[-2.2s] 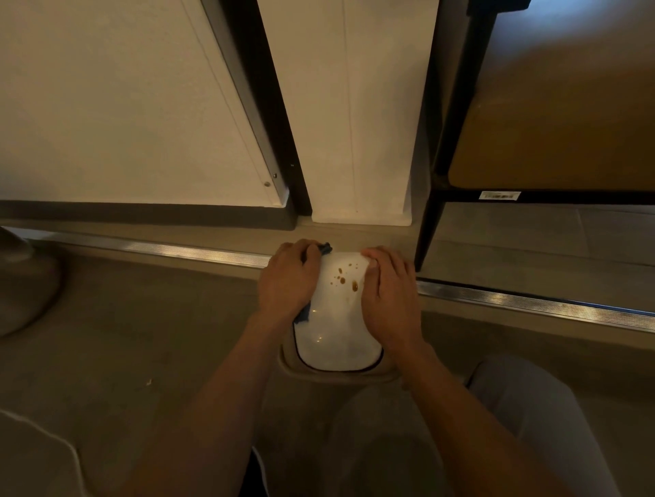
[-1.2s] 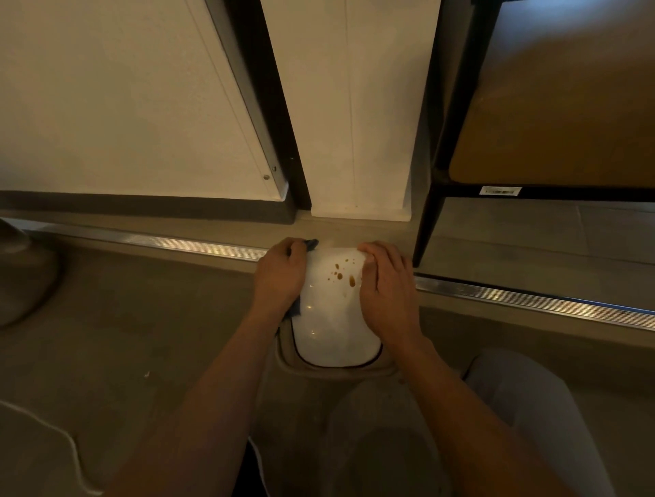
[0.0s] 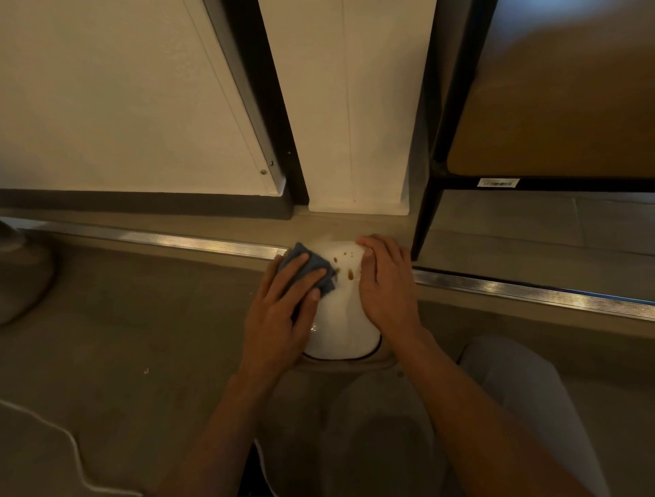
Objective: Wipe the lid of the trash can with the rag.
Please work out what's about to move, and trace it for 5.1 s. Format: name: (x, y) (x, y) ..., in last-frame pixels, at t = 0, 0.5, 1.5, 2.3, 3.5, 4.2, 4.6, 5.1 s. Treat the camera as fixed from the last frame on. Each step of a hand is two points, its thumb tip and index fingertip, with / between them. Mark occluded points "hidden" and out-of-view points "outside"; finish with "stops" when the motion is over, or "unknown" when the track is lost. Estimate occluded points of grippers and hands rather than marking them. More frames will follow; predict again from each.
blue rag: (307, 277) (313, 279) (315, 293) (330, 297) (343, 294) (329, 291) (335, 290) (359, 282)
left hand: (314, 290)/(319, 267) (320, 291)/(324, 265) (317, 260)/(322, 237) (343, 287)/(344, 251) (328, 254)/(327, 238) (296, 249)/(298, 220) (294, 249)/(310, 229) (294, 251)/(311, 236)
right hand: (371, 251)/(360, 242) (372, 250)/(360, 243) (378, 250)/(362, 242) (375, 250)/(361, 243) (397, 251)/(389, 235) (316, 253)/(332, 234) (335, 238)/(347, 235) (354, 231)/(360, 247)

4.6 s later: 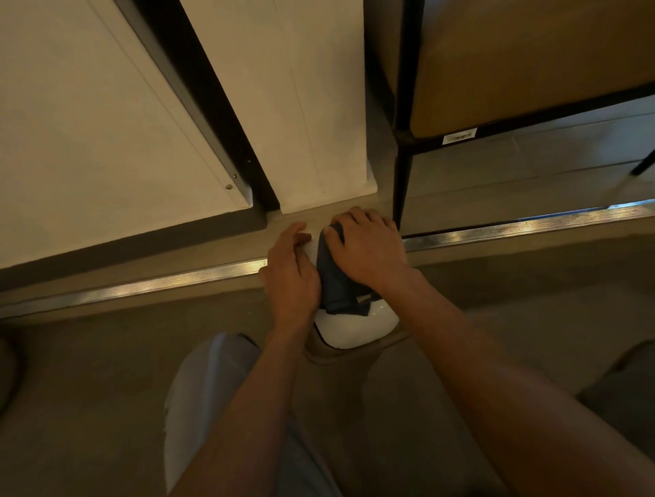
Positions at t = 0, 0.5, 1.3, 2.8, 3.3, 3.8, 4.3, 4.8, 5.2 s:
blue rag: (343, 277) (362, 262) (378, 265) (374, 269) (374, 266) (381, 271) (400, 285) (396, 275) (397, 279)
left hand: (294, 249)/(302, 226) (296, 251)/(305, 232) (310, 241)/(313, 232) (309, 242)/(312, 234) (310, 239)/(314, 233) (309, 240)/(311, 233) (317, 241)/(318, 237) (316, 240)/(317, 235) (327, 238)/(327, 227)
right hand: (330, 227)/(337, 222) (344, 215)/(352, 230) (346, 221)/(341, 223) (348, 222)/(348, 230) (344, 218)/(340, 227) (372, 224)/(359, 221) (402, 269)/(411, 247) (399, 257)/(406, 235) (404, 235)/(397, 213)

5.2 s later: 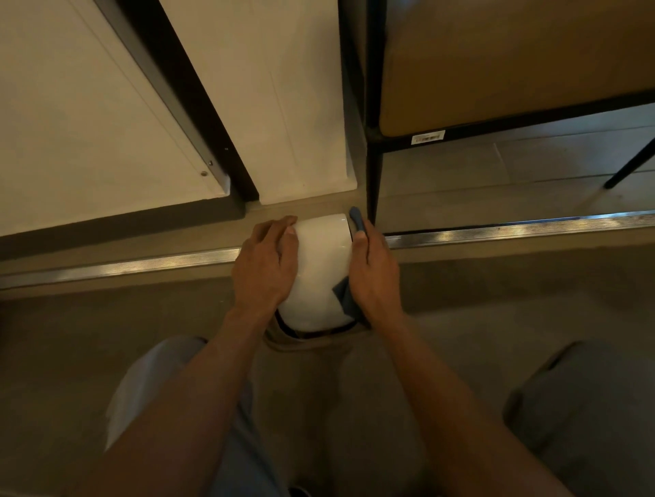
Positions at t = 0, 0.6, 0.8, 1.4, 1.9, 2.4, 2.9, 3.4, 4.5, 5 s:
blue rag: (354, 275) (363, 298) (360, 285) (359, 287) (363, 313) (383, 297) (388, 294) (386, 317) (392, 290) (379, 252)
left hand: (286, 230)/(290, 219) (307, 225)/(314, 217) (305, 226)/(313, 218) (303, 225)/(310, 216) (300, 224)/(309, 216) (299, 222)/(308, 215) (299, 222)/(306, 214) stops
right hand: (362, 232)/(360, 210) (372, 276)/(378, 250) (368, 239)/(365, 219) (370, 241)/(369, 224) (375, 273)/(377, 253) (376, 267)/(366, 260) (377, 263)/(371, 249) (386, 285)/(386, 268) (377, 259)/(375, 246) (357, 219)/(351, 210)

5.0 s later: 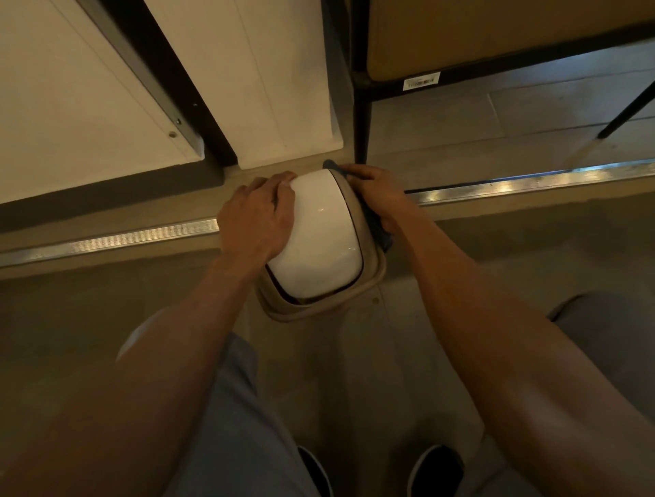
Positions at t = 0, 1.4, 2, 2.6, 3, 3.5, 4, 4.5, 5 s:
blue rag: (369, 212) (336, 190) (333, 179) (324, 170) (332, 184) (352, 215) (316, 177) stops
right hand: (346, 178)/(338, 168) (341, 200)/(338, 173) (339, 183)/(337, 164) (335, 162)/(326, 165) (338, 192)/(340, 167) (339, 231)/(349, 197) (325, 178)/(319, 176) (321, 162)/(314, 180) (328, 169)/(320, 184)

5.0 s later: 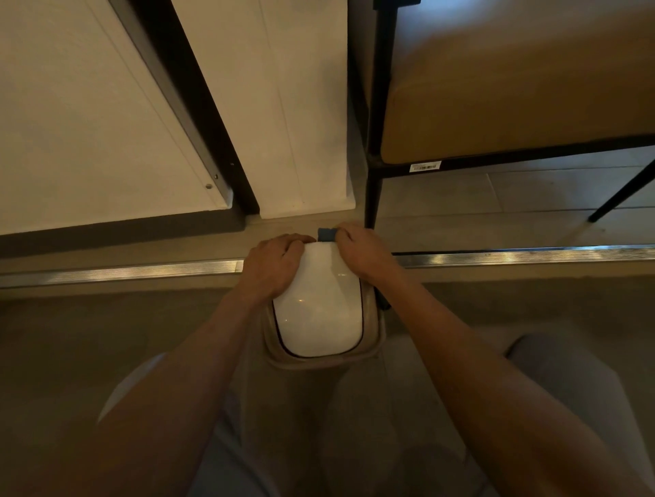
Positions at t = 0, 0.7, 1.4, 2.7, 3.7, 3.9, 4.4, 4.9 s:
blue rag: (332, 237) (331, 245) (390, 248) (299, 251) (297, 289) (282, 287) (279, 291) (289, 292)
left hand: (296, 241)/(312, 239) (298, 241)/(308, 243) (314, 237)/(316, 229) (312, 253)/(303, 237) (305, 257)/(306, 242) (287, 239)/(293, 243) (286, 253)/(295, 243) (294, 259)/(298, 245)
right hand: (341, 231)/(333, 243) (320, 247)/(324, 244) (402, 202)/(385, 204) (334, 251)/(332, 246) (335, 253)/(334, 246) (336, 252)/(334, 245) (337, 252)/(334, 249) (336, 256)/(336, 252)

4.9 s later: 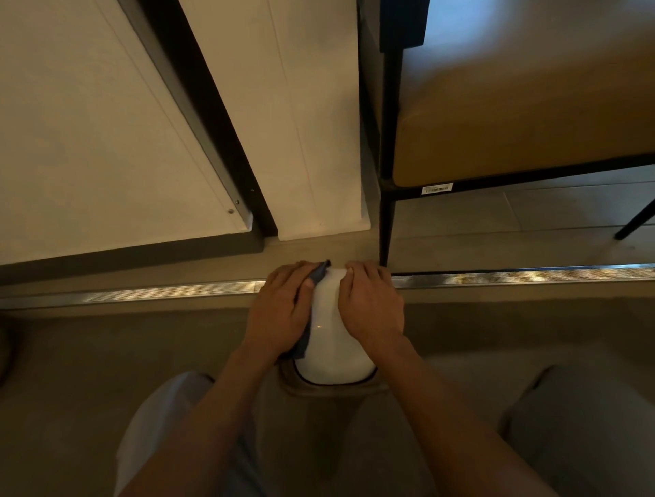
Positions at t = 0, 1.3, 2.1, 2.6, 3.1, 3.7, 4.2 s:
blue rag: (304, 313) (298, 349) (303, 376) (279, 369) (280, 372) (302, 321) (328, 312)
left hand: (309, 280)/(313, 266) (296, 337)/(272, 312) (289, 368)/(264, 348) (273, 333)/(286, 327) (273, 329)/(275, 312) (303, 322)/(297, 295) (333, 276)/(329, 275)

